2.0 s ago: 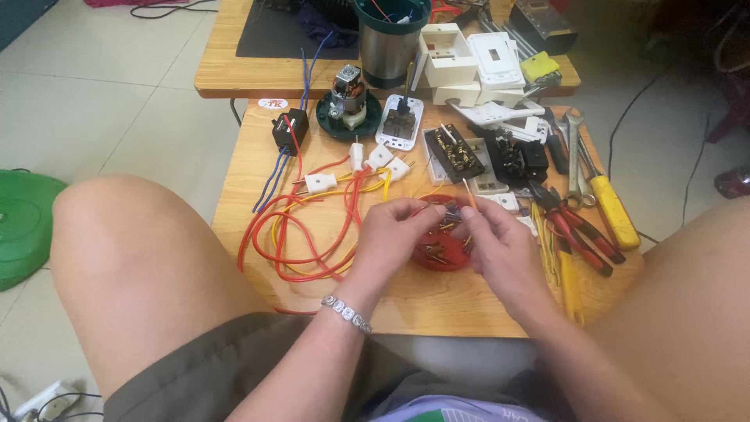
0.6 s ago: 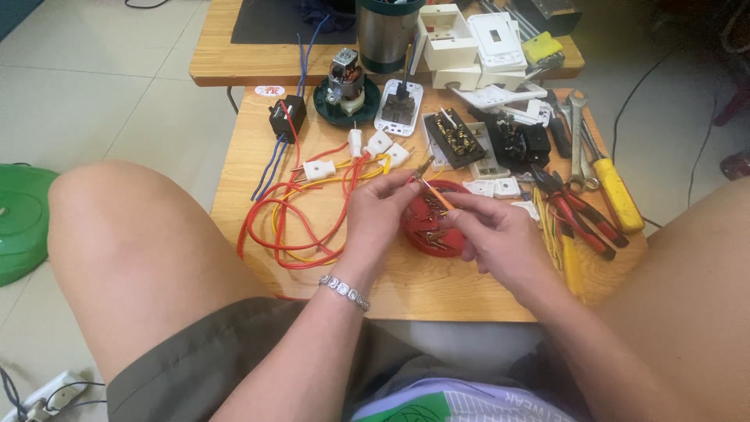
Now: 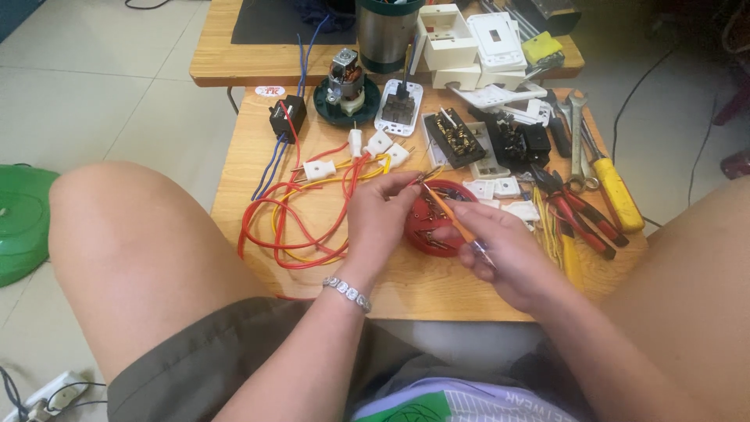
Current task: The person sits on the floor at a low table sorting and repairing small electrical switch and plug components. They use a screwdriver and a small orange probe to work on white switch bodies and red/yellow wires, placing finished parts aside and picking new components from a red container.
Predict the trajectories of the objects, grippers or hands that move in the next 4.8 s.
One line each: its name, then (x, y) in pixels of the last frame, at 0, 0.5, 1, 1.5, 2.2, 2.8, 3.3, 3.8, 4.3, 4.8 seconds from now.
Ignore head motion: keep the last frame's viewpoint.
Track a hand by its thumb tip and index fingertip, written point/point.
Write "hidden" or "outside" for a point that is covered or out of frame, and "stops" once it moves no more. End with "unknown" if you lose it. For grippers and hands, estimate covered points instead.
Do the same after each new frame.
small orange screwdriver: (455, 223) (453, 223) (444, 213) (448, 216) (443, 211) (444, 213) (444, 212) (444, 212) (456, 215) (502, 196)
small brass plug pin: (429, 175) (430, 179) (430, 186) (429, 184) (429, 180) (429, 182) (430, 187) (429, 188) (430, 187) (458, 203)
left hand: (418, 192)/(420, 176) (416, 196)/(427, 180) (412, 201)/(426, 190) (408, 199)/(421, 188) (411, 200)/(423, 187) (411, 201)/(424, 187) (411, 202)/(425, 192) (412, 204)/(427, 191) (409, 203)/(424, 190) (439, 217)/(452, 199)
right hand: (462, 208)/(447, 200) (458, 212)/(445, 207) (445, 231)/(443, 213) (447, 236)/(445, 208) (457, 221)/(441, 220) (456, 231)/(451, 210) (460, 230)/(444, 214) (459, 229)/(440, 209) (457, 235)/(451, 217) (475, 200)/(473, 203)

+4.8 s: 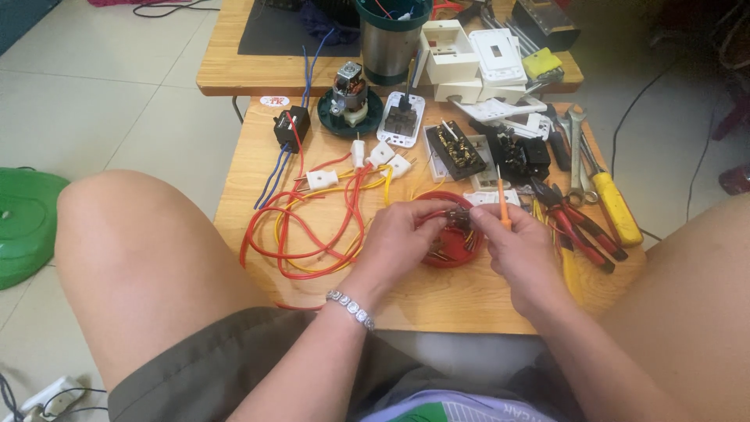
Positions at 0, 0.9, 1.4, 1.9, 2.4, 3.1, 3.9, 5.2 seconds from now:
small orange screwdriver: (504, 209) (512, 204) (518, 207) (546, 185) (500, 205) (456, 206) (442, 213) (451, 222)
small brass plug pin: (461, 215) (467, 217) (471, 218) (499, 197) hidden hidden hidden hidden
small brass plug pin: hidden hidden hidden hidden (455, 222) (414, 175) (421, 181) (426, 189)
left hand: (442, 228)/(454, 211) (440, 225)/(454, 219) (445, 222)/(459, 219) (436, 207)/(435, 190) (440, 210)/(444, 225) (415, 181)/(414, 186) (416, 190)/(415, 200) (426, 198)/(422, 205)
right hand: (477, 212)/(475, 214) (487, 209)/(485, 213) (487, 209)/(489, 215) (513, 190)/(520, 197) (471, 211)/(470, 216) (456, 226)/(459, 201) (460, 236)/(452, 216) (462, 239)/(465, 226)

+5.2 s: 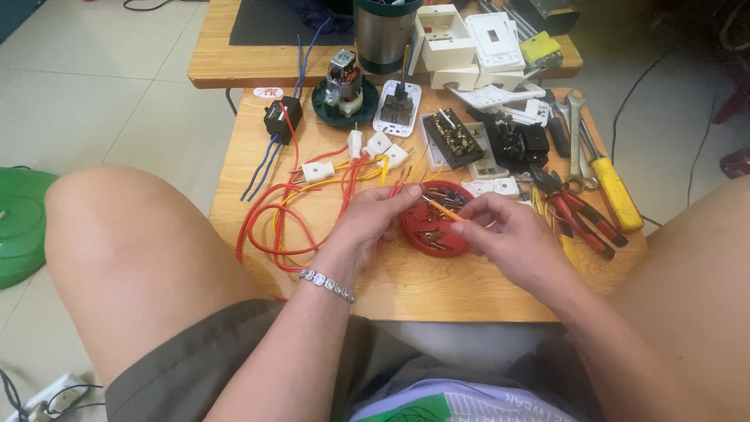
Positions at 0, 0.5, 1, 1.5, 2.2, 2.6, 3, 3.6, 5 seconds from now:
small orange screwdriver: (448, 212) (451, 216) (447, 215) (441, 212) (435, 220) (437, 217) (438, 214) (459, 240) (455, 246)
right hand: (459, 230)/(462, 217) (459, 236)/(461, 215) (449, 234)/(457, 216) (458, 216)/(446, 220) (453, 225)/(434, 213) (441, 232)/(437, 218) (447, 226)/(440, 217) (455, 216)/(436, 218) (443, 228)/(436, 224)

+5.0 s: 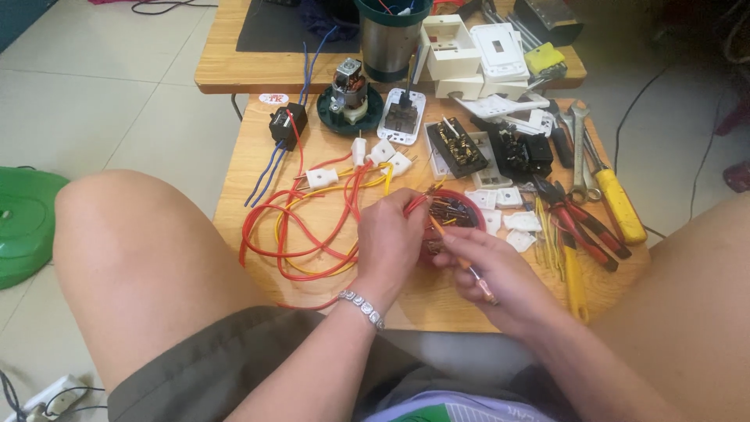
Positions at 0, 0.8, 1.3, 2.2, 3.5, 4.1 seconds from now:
small orange screwdriver: (459, 256) (467, 260) (503, 208) (472, 224) (473, 219) (475, 218)
left hand: (427, 204)/(430, 208) (430, 207)/(433, 214) (415, 201)/(416, 197) (411, 213)/(408, 188) (376, 214)/(379, 184) (333, 196)/(333, 181)
right hand: (448, 237)/(440, 232) (455, 233)/(448, 238) (478, 215)/(478, 217) (459, 252)/(457, 247) (459, 242)/(454, 230) (457, 241)/(453, 228)

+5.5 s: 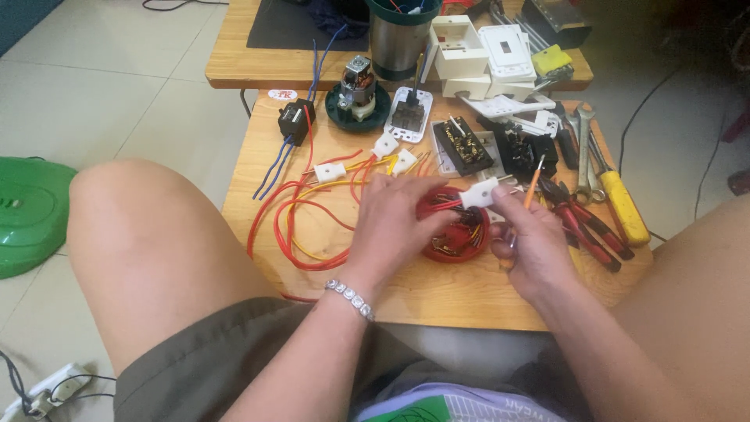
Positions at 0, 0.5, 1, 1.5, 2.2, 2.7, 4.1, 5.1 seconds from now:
small orange screwdriver: (531, 192) (467, 201) (442, 208) (461, 224) (467, 230) (467, 233) (451, 217) (452, 215)
white plug with red cord: (479, 195) (425, 185) (417, 182) (424, 183) (434, 189) (437, 194) (433, 194) (428, 190)
left hand: (453, 221)/(447, 186) (428, 201)/(421, 184) (420, 196)/(410, 183) (421, 199)/(419, 179) (430, 205)/(433, 187) (429, 210)/(434, 193) (426, 212)/(429, 197) (422, 206)/(425, 191)
right hand: (498, 189)/(501, 195) (466, 219)/(468, 193) (457, 224)/(447, 206) (471, 220)/(450, 213) (476, 223)/(457, 217) (473, 227)/(458, 218) (462, 243)/(446, 211) (463, 232)/(451, 207)

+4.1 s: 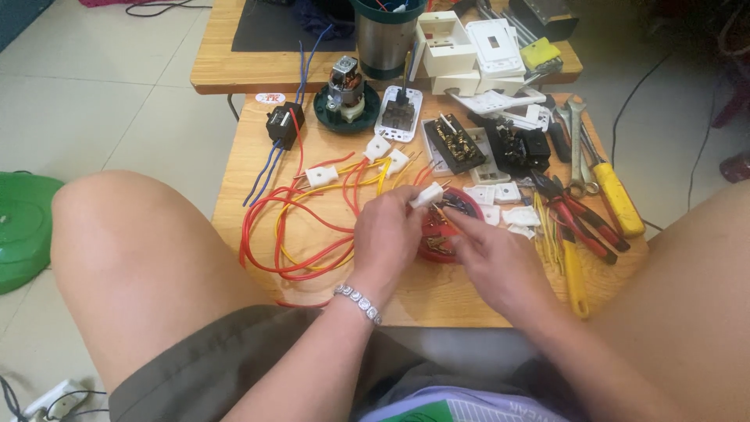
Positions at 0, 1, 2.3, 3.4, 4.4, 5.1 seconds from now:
right hand: (458, 244)/(442, 213) (458, 234)/(446, 208) (457, 237)/(456, 212) (466, 228)/(450, 224) (464, 236)/(459, 222) (469, 227)/(458, 220)

